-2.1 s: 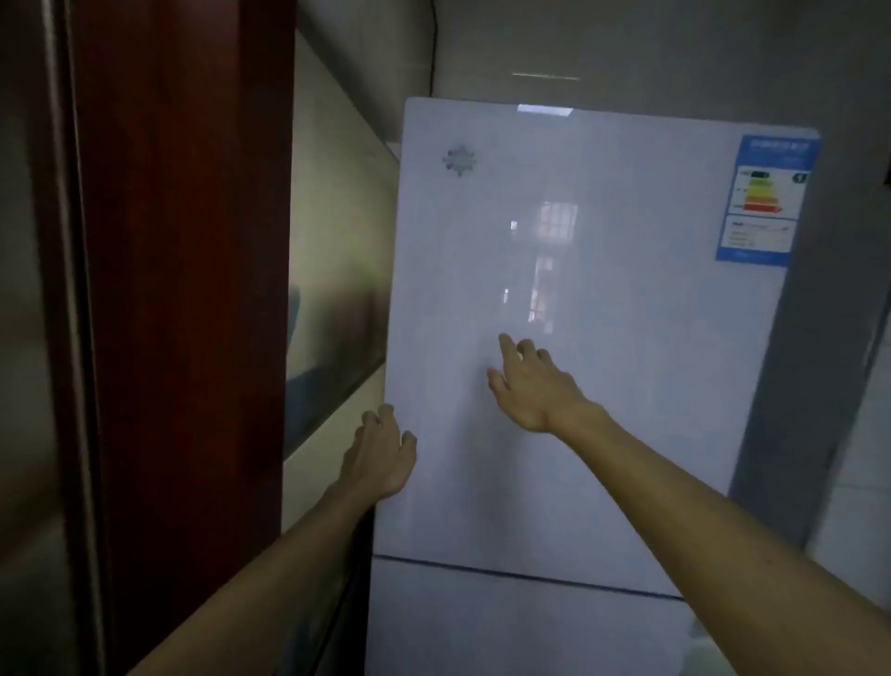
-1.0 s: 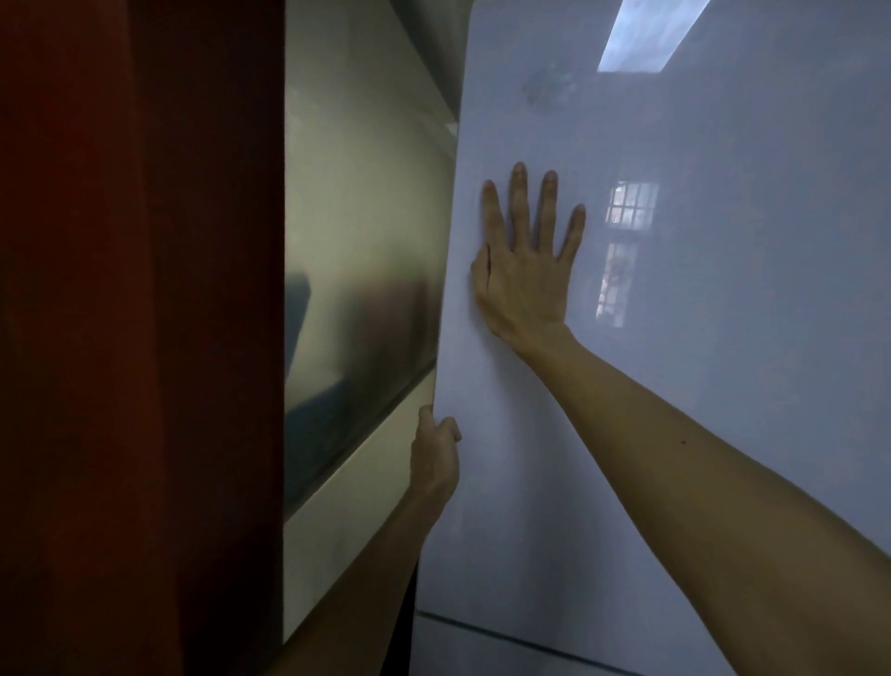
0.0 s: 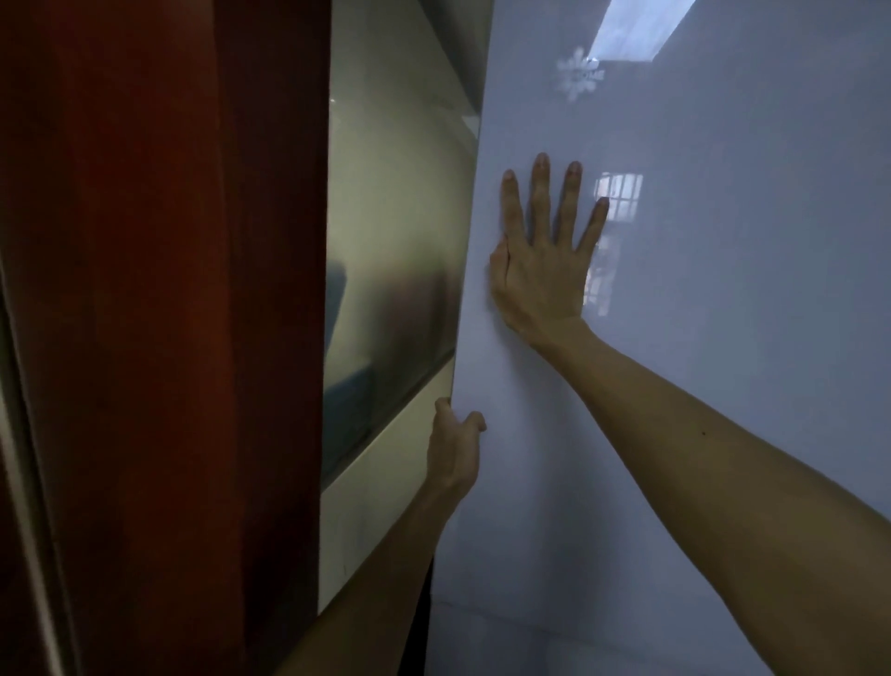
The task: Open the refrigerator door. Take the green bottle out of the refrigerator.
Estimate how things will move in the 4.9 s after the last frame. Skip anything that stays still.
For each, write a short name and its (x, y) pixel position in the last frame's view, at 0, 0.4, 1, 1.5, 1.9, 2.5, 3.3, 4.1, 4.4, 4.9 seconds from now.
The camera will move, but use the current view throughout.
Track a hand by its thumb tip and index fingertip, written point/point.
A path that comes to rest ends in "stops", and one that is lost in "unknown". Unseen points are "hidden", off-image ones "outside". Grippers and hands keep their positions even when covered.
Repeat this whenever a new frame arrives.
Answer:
white upper refrigerator door: (689, 342) (718, 349) (776, 398) outside outside hidden hidden outside outside hidden
left hand: (480, 420)/(469, 405) (484, 426)/(462, 414) (511, 521)/(452, 494) outside/(502, 632) unknown
right hand: (507, 234)/(520, 172) (469, 242)/(522, 167) (473, 252)/(585, 116) (608, 273)/(833, 9) unknown

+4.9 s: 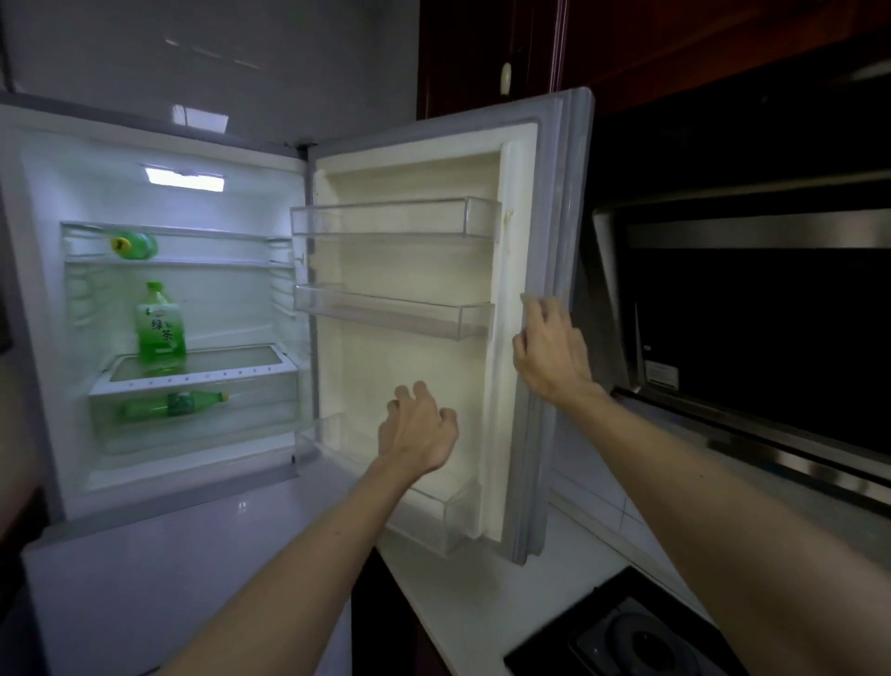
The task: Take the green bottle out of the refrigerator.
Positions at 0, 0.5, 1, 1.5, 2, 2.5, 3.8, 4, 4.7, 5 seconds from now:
left hand: (442, 407)/(423, 397) (245, 405)/(215, 399) (89, 433)/(62, 428) (108, 422)/(87, 417) (145, 382)/(126, 380) (132, 376)/(115, 368) (131, 337)/(144, 349) (134, 337)/(153, 346) (140, 333)/(162, 337) (139, 335)/(161, 341)
right hand: (526, 332)/(527, 300) (361, 384)/(365, 370) (225, 395)/(235, 376) (222, 384)/(231, 366) (246, 355)/(251, 349) (217, 361)/(223, 359) (144, 306)/(160, 294) (140, 298)/(157, 290) (146, 287)/(166, 281) (142, 288)/(166, 284)

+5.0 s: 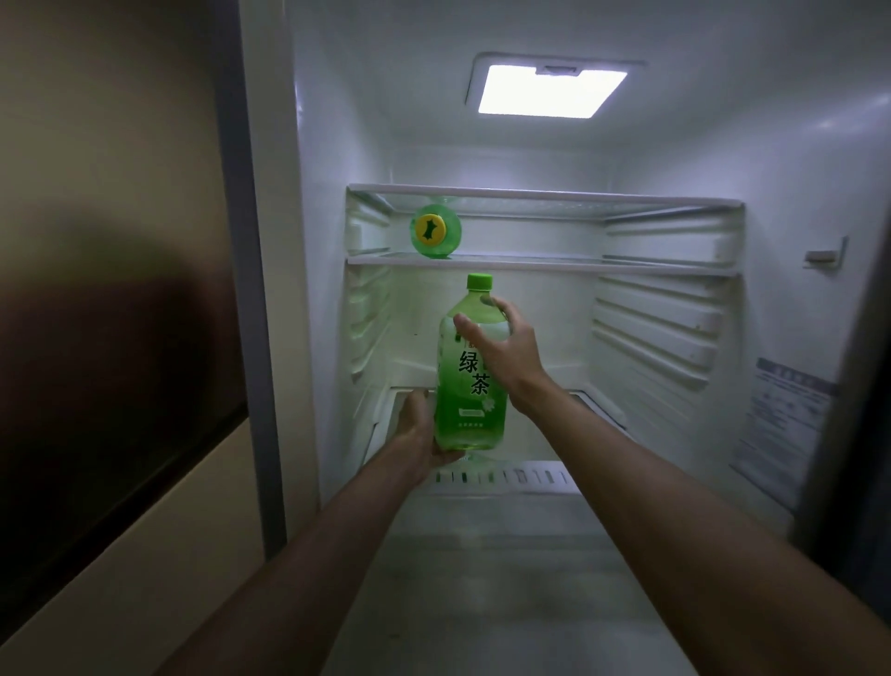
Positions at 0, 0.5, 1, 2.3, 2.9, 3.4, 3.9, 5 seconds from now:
large green tea bottle: (472, 372) (498, 386) (552, 483) hidden hidden hidden hidden hidden
green bottle cap: (479, 282) (513, 282) (598, 336) hidden hidden hidden hidden hidden
left hand: (429, 395)/(463, 412) (449, 417)/(484, 443) (494, 522)/(545, 575) unknown
right hand: (449, 313)/(475, 299) (478, 323)/(506, 303) (526, 393)/(549, 350) unknown

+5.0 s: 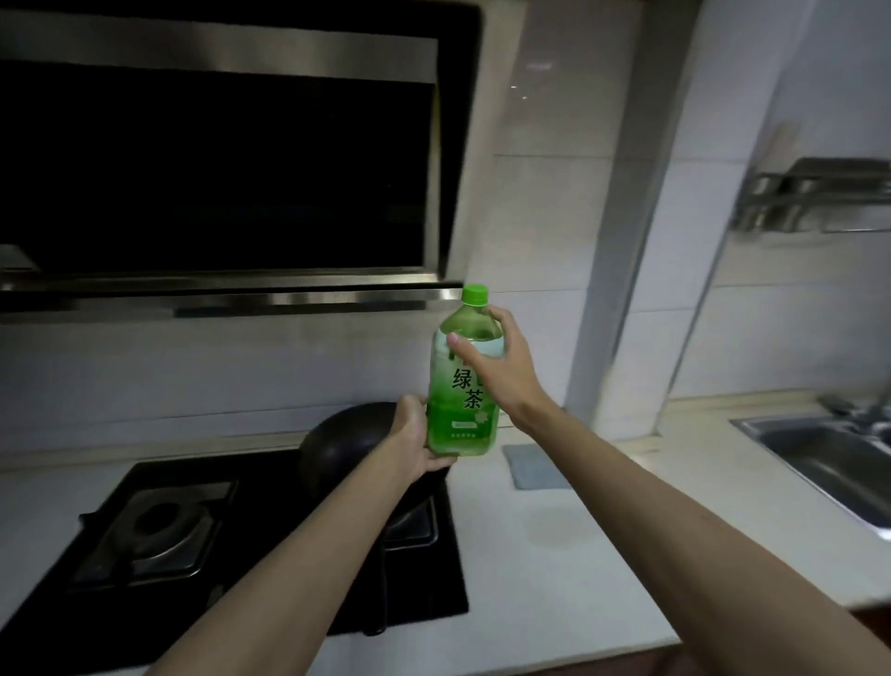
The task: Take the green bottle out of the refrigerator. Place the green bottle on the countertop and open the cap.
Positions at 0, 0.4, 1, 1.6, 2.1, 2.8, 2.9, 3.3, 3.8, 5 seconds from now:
large green tea bottle: (465, 379) (619, 404) (629, 454) (596, 504) (586, 516) (584, 517) (582, 523) (576, 528) stops
green bottle cap: (475, 294) (623, 325) (631, 389) (595, 452) (586, 484) (586, 494) (585, 498) (592, 481) stops
left hand: (427, 404)/(455, 412) (585, 422)/(612, 432) (596, 467)/(617, 475) (565, 522)/(580, 531) (589, 544)/(577, 545) (597, 549)/(568, 509) (599, 549)/(569, 509) (596, 557)/(567, 517) stops
right hand: (448, 340)/(471, 315) (605, 369)/(621, 342) (618, 427)/(629, 400) (585, 485)/(594, 459) (575, 513)/(581, 482) (577, 522)/(578, 486) (579, 512)/(582, 481) (572, 473)/(605, 493) (590, 493)/(571, 469) (575, 483)/(576, 465)

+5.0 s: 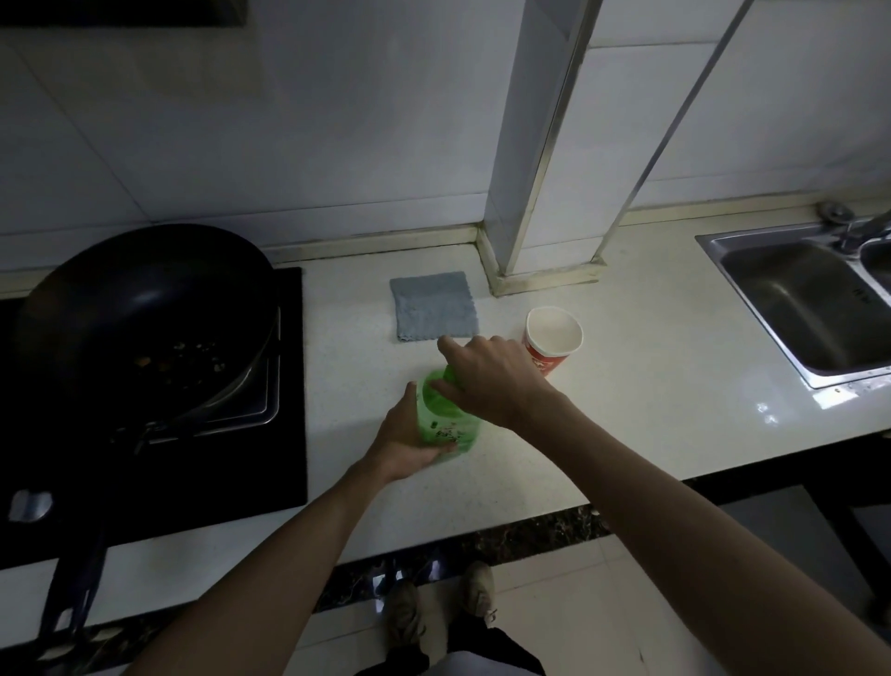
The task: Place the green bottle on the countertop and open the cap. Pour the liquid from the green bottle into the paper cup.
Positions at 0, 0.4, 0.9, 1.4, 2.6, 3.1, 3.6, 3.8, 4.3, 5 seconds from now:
large green tea bottle: (445, 414) (444, 415) (447, 413) (446, 410) (444, 412) (445, 410) (451, 345) (454, 335) (448, 333) (436, 327)
green bottle cap: (452, 374) (481, 391) (513, 410) (542, 427) stops
red and white paper cup: (550, 340) (550, 340) (550, 340) (550, 340) (547, 342) (546, 342) (543, 335) stops
left hand: (461, 446)/(435, 391) (464, 446)/(434, 390) (465, 446)/(433, 387) (465, 447)/(432, 396) (466, 449)/(441, 411) (469, 448)/(434, 404) (463, 391)/(439, 331) (467, 377)/(439, 317) (446, 376)/(428, 307) (427, 368)/(422, 295)
right hand: (429, 375)/(441, 341) (433, 390)/(416, 359) (463, 390)/(437, 381) (533, 438)/(544, 422) (546, 369)/(573, 320) (534, 367)/(549, 327) (534, 363)/(547, 320) (531, 356)/(547, 310) (530, 356)/(545, 307) (529, 365)/(543, 314)

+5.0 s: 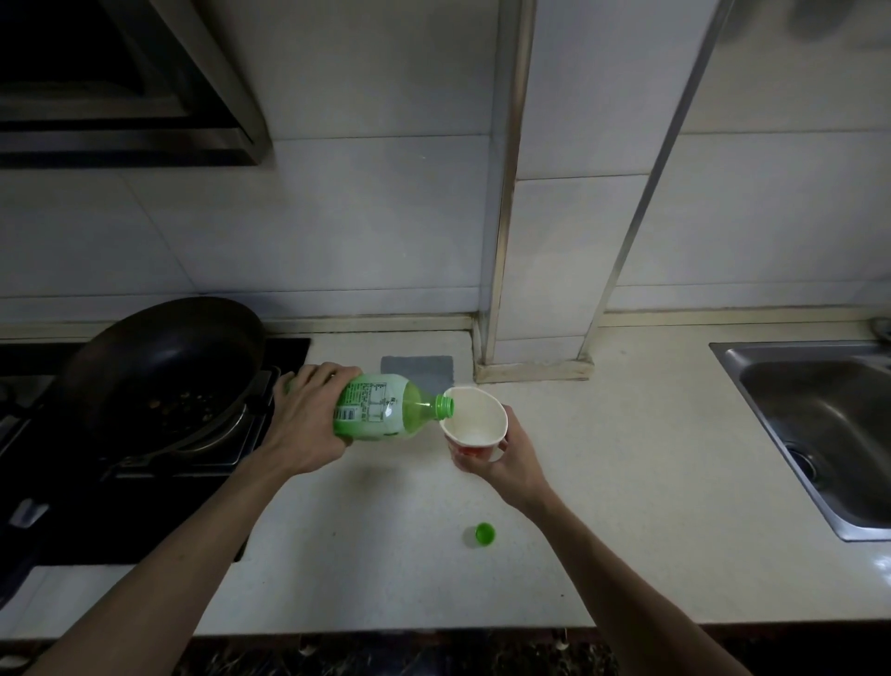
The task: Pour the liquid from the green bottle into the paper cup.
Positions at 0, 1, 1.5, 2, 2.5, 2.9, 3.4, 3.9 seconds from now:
large green tea bottle: (366, 406) (368, 394) (376, 390) (376, 386) (374, 382) (359, 390) (367, 421) (377, 452)
red and white paper cup: (473, 422) (472, 426) (475, 428) (477, 431) (479, 432) (494, 428) (508, 430) (509, 438)
left hand: (349, 443)/(357, 375) (340, 427)/(361, 364) (337, 425)/(370, 362) (336, 420)/(372, 358) (335, 411)/(369, 350) (330, 420)/(353, 361) (367, 469)/(353, 415) (387, 490)/(368, 428)
right hand: (453, 455)/(477, 406) (452, 457)/(474, 408) (457, 458)/(480, 410) (458, 458)/(481, 412) (460, 460)/(484, 415) (471, 457)/(498, 412) (482, 454)/(512, 413) (484, 457)/(514, 423)

